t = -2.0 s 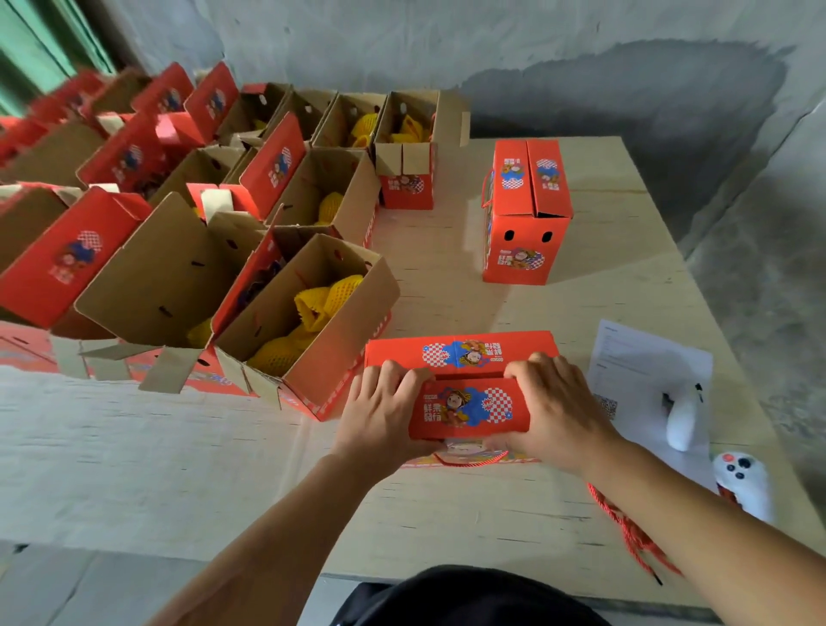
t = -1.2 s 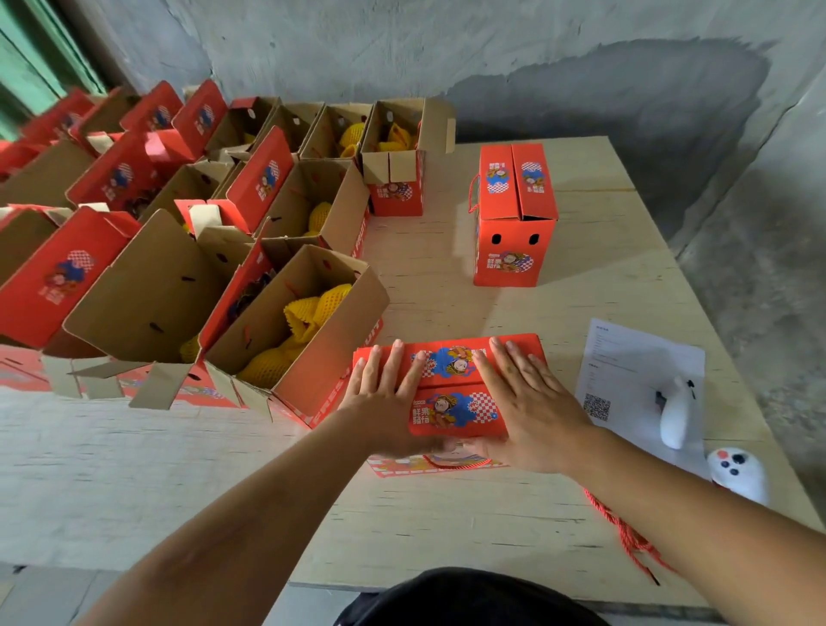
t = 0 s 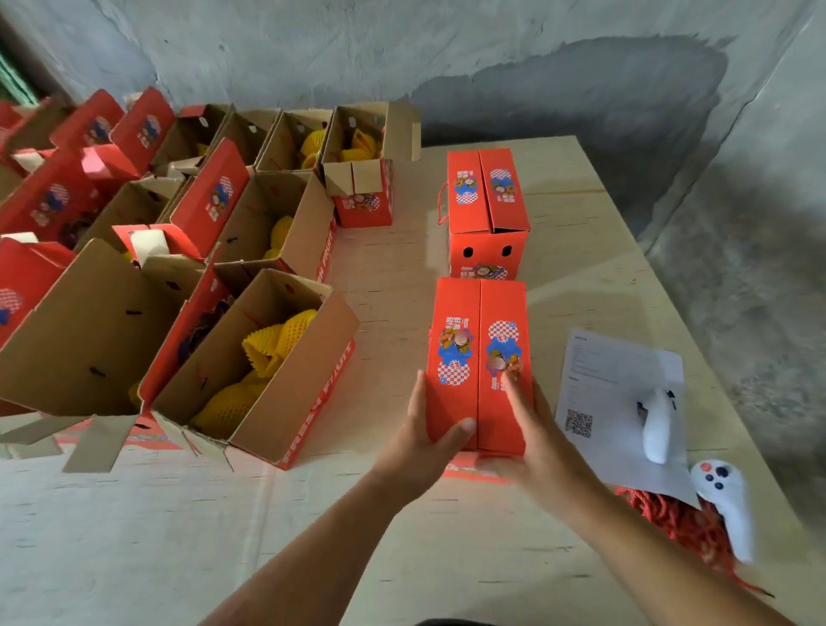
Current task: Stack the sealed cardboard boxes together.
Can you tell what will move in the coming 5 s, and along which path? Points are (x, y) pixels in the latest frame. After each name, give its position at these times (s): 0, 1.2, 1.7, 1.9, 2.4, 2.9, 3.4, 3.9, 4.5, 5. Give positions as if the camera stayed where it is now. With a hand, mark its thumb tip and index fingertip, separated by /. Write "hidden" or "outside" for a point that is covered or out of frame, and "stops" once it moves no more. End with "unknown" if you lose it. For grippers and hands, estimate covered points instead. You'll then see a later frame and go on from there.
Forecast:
red cardboard fruit box: (478, 368) (501, 278) (493, 272) (494, 270) (495, 278) (501, 273) (508, 270) (493, 270) (494, 254) (513, 276)
left hand: (470, 425)/(433, 373) (506, 292)/(480, 260) (507, 296)/(455, 259) (510, 288)/(456, 254) (483, 307)/(462, 327) (398, 250)/(401, 249) (484, 212)/(494, 183) (495, 155)/(498, 136) (447, 234)/(439, 236) (487, 287)/(469, 282)
right hand: (471, 464)/(508, 366) (460, 228)/(486, 201) (515, 303)/(527, 271) (515, 294)/(525, 265) (524, 293)/(536, 304) (595, 224)/(600, 233) (514, 188)/(499, 204) (490, 133)/(477, 149) (507, 83)/(477, 100) (547, 196)/(548, 183)

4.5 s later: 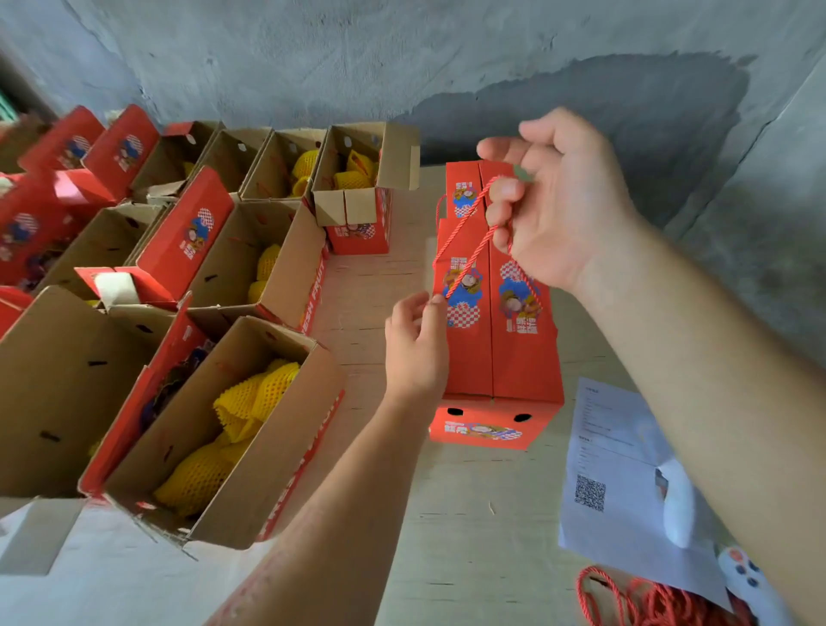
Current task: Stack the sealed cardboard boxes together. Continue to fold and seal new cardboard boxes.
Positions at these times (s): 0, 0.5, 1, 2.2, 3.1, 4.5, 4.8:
red cardboard fruit box: (497, 342) (518, 344) (511, 343) (495, 368) stops
red cardboard fruit box: (226, 428) (226, 428) (226, 428) (284, 499) (327, 588) (360, 559) (355, 549)
left hand: (442, 298)/(434, 294) (488, 346)/(468, 336) (483, 341)/(474, 331) (350, 524)/(354, 504) (203, 558)/(238, 569) (234, 500)/(257, 514) (208, 573)/(250, 554)
right hand: (515, 138)/(478, 158) (559, 251)/(560, 232) (517, 351)/(537, 317) (395, 498)/(367, 501) (461, 543)/(438, 534) (460, 612)/(503, 625) (449, 556)/(469, 557)

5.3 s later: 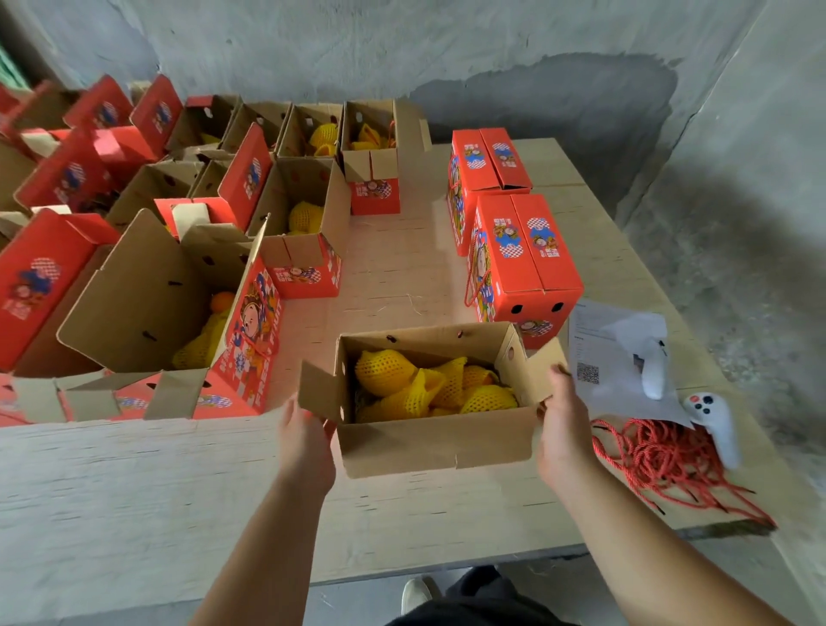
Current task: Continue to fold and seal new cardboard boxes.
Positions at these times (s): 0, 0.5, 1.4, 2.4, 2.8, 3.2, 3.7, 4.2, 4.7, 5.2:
left hand: (310, 397)/(326, 386) (354, 369)/(350, 338) (356, 348)/(354, 346) (361, 348)/(356, 339) (402, 365)/(391, 324) (407, 375)/(393, 325) (361, 365)/(328, 368) (381, 400)/(367, 363) (374, 385)/(370, 360) (318, 339)/(359, 356)
right hand: (548, 366)/(542, 370) (531, 360)/(566, 327) (489, 363)/(515, 326) (489, 327)/(481, 326) (467, 357)/(481, 322) (464, 371)/(468, 318) (495, 372)/(532, 358) (508, 380)/(512, 406) (501, 502)/(502, 413) (502, 356)/(510, 346)

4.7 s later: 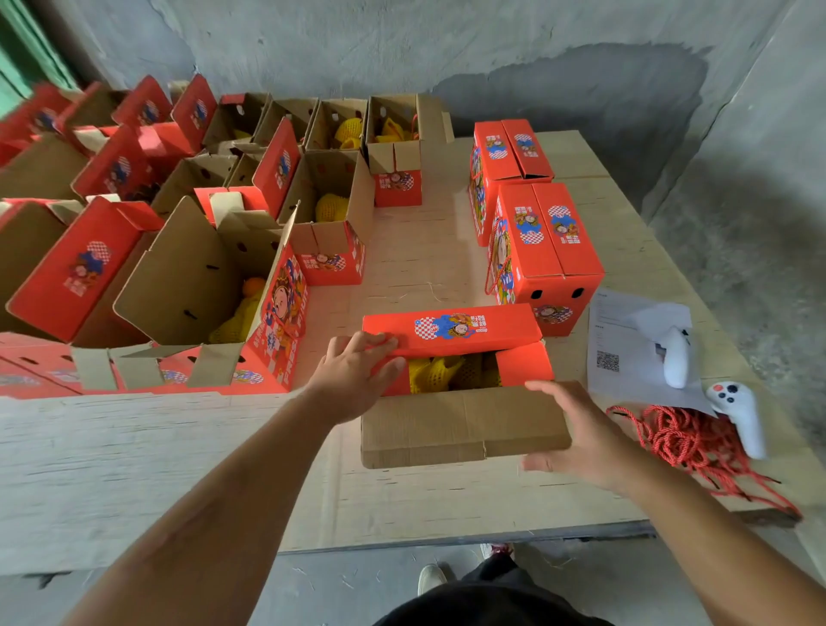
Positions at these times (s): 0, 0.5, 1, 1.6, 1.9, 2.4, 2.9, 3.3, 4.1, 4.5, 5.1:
red cardboard fruit box: (458, 381) (462, 359) (469, 346) (464, 331) (465, 324) (459, 320) (455, 308) (475, 252) (503, 161) (477, 158) (483, 134)
left hand: (399, 359)/(394, 339) (348, 314)/(384, 335) (413, 353)/(401, 349) (415, 342)/(403, 352) (414, 339)/(396, 348) (396, 341)/(365, 318) (397, 350)/(413, 366) (379, 296)/(391, 311) (456, 240)/(444, 253) (390, 251)/(391, 260) (416, 274)/(413, 274)
right hand: (519, 469)/(521, 388) (522, 334)/(531, 326) (501, 360)/(510, 344) (482, 354)/(480, 346) (471, 351)/(472, 344) (470, 343)/(482, 300) (487, 315)/(504, 344) (481, 290)/(478, 298) (439, 234)/(426, 243) (446, 111)/(448, 125) (466, 89)/(456, 96)

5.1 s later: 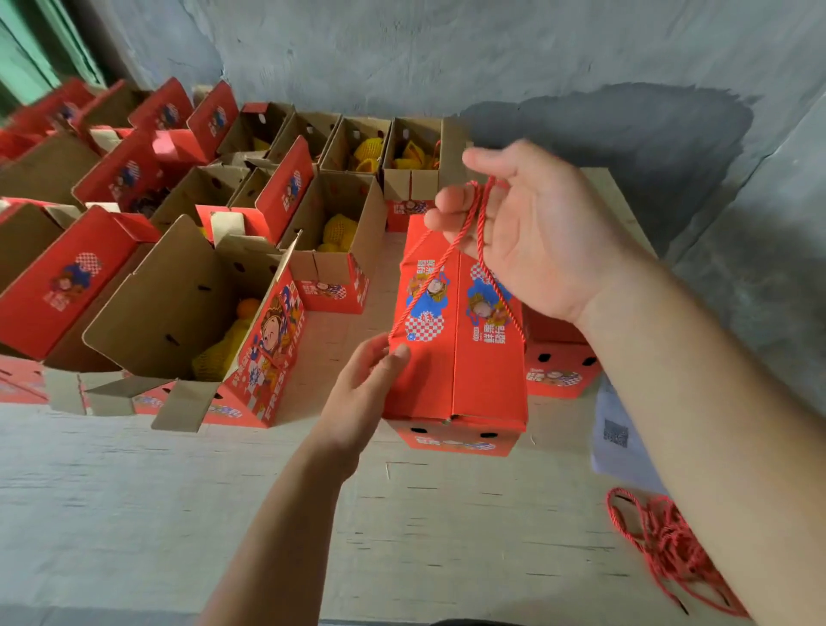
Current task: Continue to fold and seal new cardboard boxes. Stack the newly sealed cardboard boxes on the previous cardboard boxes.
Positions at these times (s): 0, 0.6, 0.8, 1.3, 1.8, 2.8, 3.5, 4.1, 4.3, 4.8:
red cardboard fruit box: (458, 338) (459, 359) (455, 358) (520, 185) (589, 220) (599, 228) stops
red cardboard fruit box: (200, 329) (200, 329) (200, 329) (200, 329) (200, 329) (208, 311) (305, 339) (433, 396) (432, 412) (434, 413)
left hand: (406, 346)/(404, 339) (462, 374)/(444, 366) (457, 376)/(448, 360) (520, 210)/(504, 183) (594, 211)/(587, 197) (237, 366)/(200, 323) (328, 435)/(327, 385) (387, 474)/(399, 455) (340, 471)/(332, 431) (305, 401)/(354, 391)
right hand: (477, 163)/(466, 168) (492, 364)/(512, 357) (485, 362)/(486, 360) (598, 184)/(583, 192) (679, 206)/(655, 219) (193, 330)/(217, 310) (359, 397)/(349, 384) (491, 441)/(487, 419) (567, 376)/(577, 353) (505, 414)/(509, 368)

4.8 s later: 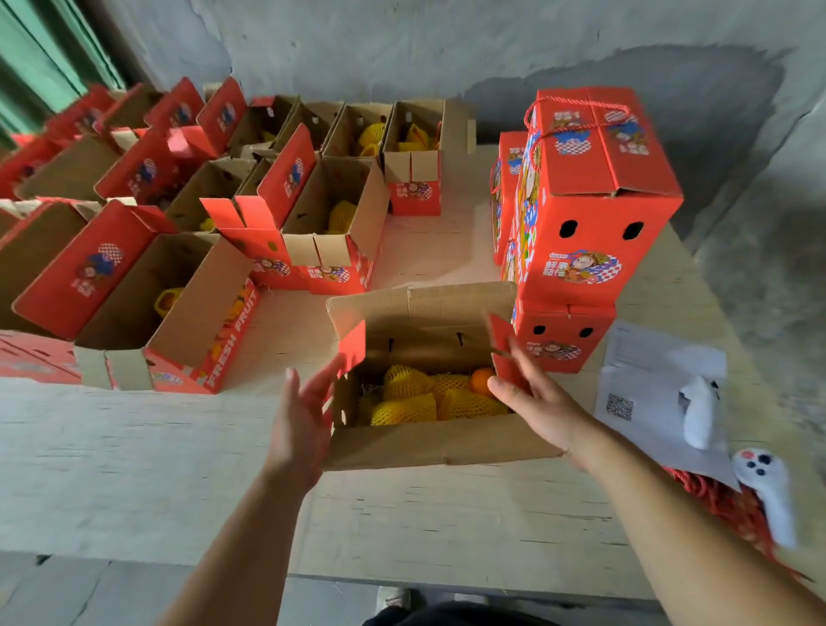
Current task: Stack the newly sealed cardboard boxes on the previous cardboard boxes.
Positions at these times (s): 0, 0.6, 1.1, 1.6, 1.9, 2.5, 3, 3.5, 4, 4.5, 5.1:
red cardboard fruit box: (432, 387) (433, 398) (442, 402) (442, 402) (444, 406) (449, 403) (441, 397) (441, 396) (441, 395) (449, 405) (448, 403)
left hand: (297, 370)/(346, 362) (358, 366)/(345, 350) (364, 365)/(345, 346) (358, 364)/(340, 319) (353, 361)/(343, 332) (382, 363)/(379, 366) (361, 352)/(366, 337) (413, 431)/(385, 373) (415, 431)/(385, 377) (415, 451)/(385, 392) (412, 435)/(382, 388)
right hand: (485, 379)/(495, 337) (503, 386)/(497, 358) (514, 405)/(508, 371) (525, 406)/(510, 372) (521, 409)/(508, 377) (499, 439)/(520, 363) (471, 392)/(496, 348) (467, 441)/(486, 373) (453, 426)/(481, 381) (447, 396)/(431, 334) (420, 389)/(414, 332)

